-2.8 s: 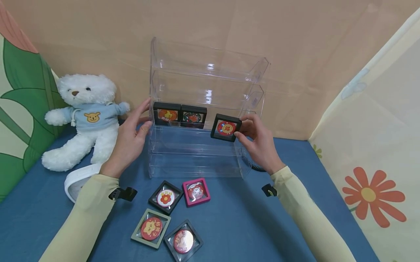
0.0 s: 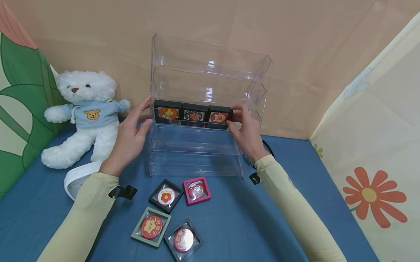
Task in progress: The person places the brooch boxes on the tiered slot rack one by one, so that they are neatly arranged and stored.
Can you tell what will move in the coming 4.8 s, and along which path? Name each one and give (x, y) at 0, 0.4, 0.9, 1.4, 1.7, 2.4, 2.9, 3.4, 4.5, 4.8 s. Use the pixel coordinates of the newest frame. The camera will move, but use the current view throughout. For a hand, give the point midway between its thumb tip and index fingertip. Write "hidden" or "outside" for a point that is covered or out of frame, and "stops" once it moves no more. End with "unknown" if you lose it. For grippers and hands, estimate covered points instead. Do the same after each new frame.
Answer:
right hand: (225, 115) (226, 117) (235, 124) (223, 160) (220, 173) (209, 188) (203, 188) (201, 188) stops

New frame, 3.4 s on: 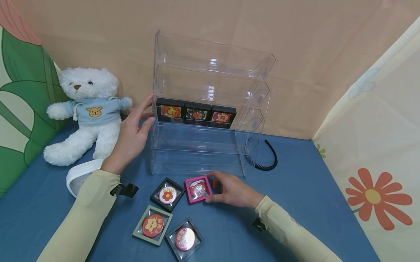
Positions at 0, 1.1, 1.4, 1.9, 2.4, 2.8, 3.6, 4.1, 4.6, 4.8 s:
pink brooch box: (199, 189) (198, 191) (197, 192) (198, 194) (199, 197) (201, 199) (213, 184) (229, 164) (242, 141) (245, 135)
right hand: (203, 187) (201, 188) (201, 189) (200, 191) (202, 193) (205, 193) (219, 180) (236, 162) (251, 140) (253, 134)

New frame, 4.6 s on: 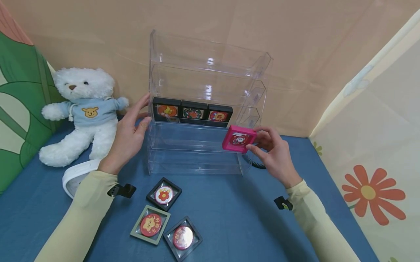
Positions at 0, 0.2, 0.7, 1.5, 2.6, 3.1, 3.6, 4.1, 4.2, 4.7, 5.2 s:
pink brooch box: (239, 139) (242, 133) (248, 121) (251, 106) (246, 105) (245, 103) (243, 114) (240, 117) stops
right hand: (248, 138) (250, 132) (256, 121) (261, 105) (253, 98) (252, 98) (250, 108) (247, 114) (247, 114) (253, 117) (245, 131)

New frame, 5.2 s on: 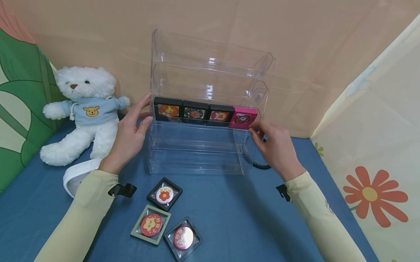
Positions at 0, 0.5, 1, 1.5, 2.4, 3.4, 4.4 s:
right hand: (246, 131) (237, 148) (223, 172) (209, 198) (195, 227) (189, 231) (192, 228)

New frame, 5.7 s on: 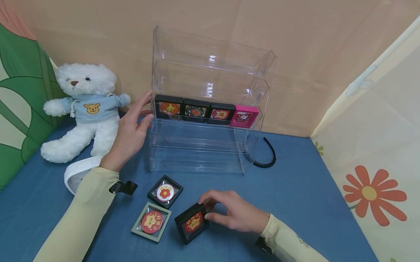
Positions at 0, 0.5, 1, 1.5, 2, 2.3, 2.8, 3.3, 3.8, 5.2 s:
black brooch box with red star badge: (192, 223) (200, 194) (201, 177) (200, 158) (193, 145) (191, 138) (187, 132) (182, 129) (174, 132) (167, 135)
right hand: (199, 210) (207, 186) (209, 172) (208, 156) (202, 144) (200, 138) (195, 132) (189, 129) (181, 132) (174, 134)

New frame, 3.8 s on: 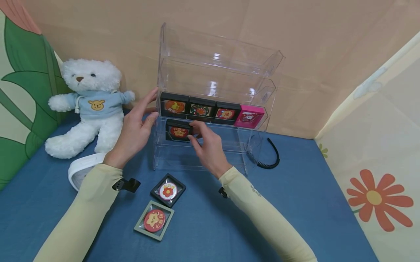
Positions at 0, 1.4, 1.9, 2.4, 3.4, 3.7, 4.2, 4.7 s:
right hand: (186, 130) (179, 133) (183, 134) (183, 143) (183, 168) (182, 175) (178, 182) (175, 184)

